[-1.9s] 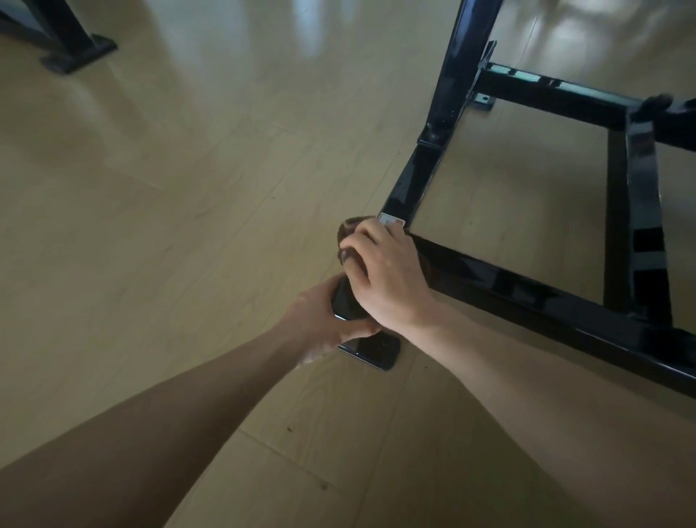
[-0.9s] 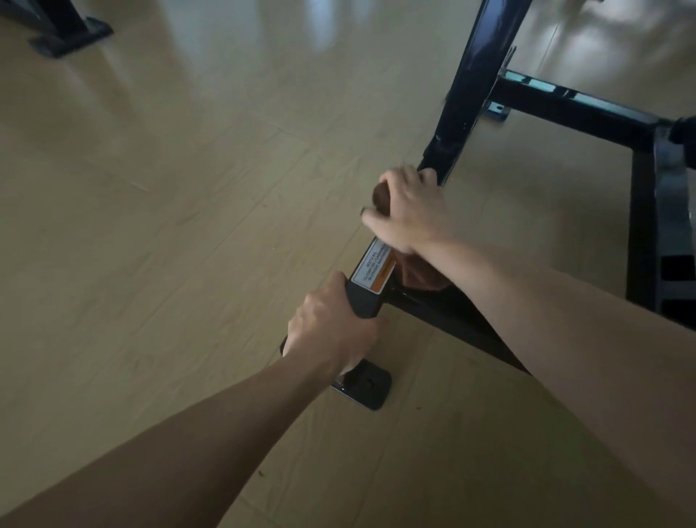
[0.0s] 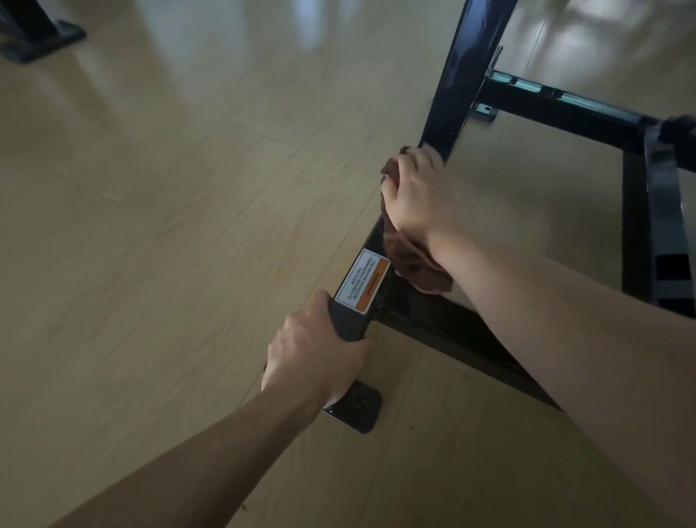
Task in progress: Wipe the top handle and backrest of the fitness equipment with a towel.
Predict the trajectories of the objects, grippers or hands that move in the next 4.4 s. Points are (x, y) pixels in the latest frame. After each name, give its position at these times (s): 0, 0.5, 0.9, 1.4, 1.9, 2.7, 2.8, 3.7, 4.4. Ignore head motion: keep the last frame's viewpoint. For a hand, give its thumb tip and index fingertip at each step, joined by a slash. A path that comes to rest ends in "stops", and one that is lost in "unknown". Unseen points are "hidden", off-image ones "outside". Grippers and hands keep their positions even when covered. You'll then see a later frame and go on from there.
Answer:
brown towel: (407, 246) (400, 302) (401, 254) (404, 287) (414, 132) (446, 210) (440, 208) (531, 306) outside
left hand: (368, 331)/(341, 310) (372, 329)/(340, 310) (367, 333)/(339, 310) (392, 318)/(361, 268) (377, 314)/(354, 259) (376, 312)/(353, 260) (374, 310)/(353, 264) (438, 335)/(436, 238) unknown
right hand: (389, 179)/(403, 174) (384, 231)/(403, 219) (396, 182)/(412, 172) (376, 214)/(389, 202) (410, 151)/(418, 133) (459, 120)/(465, 125) (423, 131)/(437, 122) (555, 211)/(542, 227) outside

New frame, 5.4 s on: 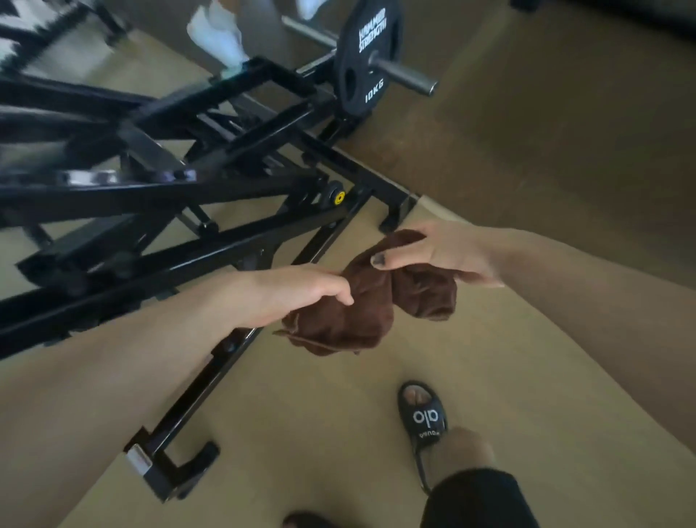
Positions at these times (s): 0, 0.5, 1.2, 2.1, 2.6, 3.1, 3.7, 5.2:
brown towel: (368, 299) outside outside outside outside outside outside outside
right hand: (373, 266)/(378, 266) outside unknown

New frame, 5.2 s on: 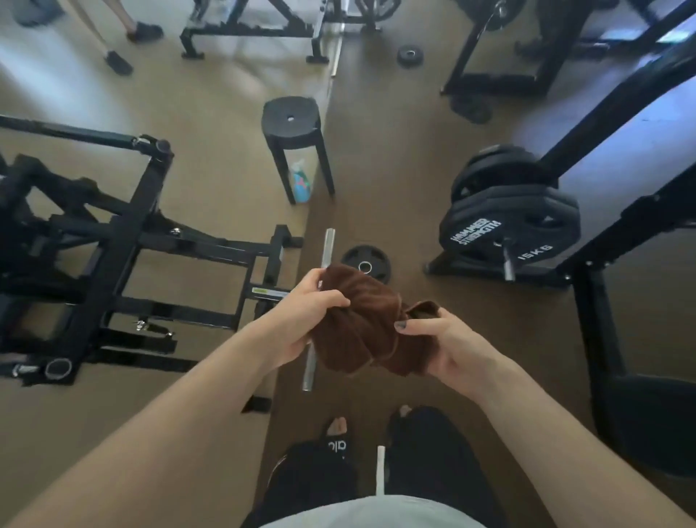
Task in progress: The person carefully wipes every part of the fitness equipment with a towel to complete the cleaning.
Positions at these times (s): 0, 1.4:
brown towel: (368, 324) (307, 72)
left hand: (348, 299)/(346, 276) (293, 73)/(284, 77)
right hand: (393, 337)/(397, 315) (310, 68)/(307, 63)

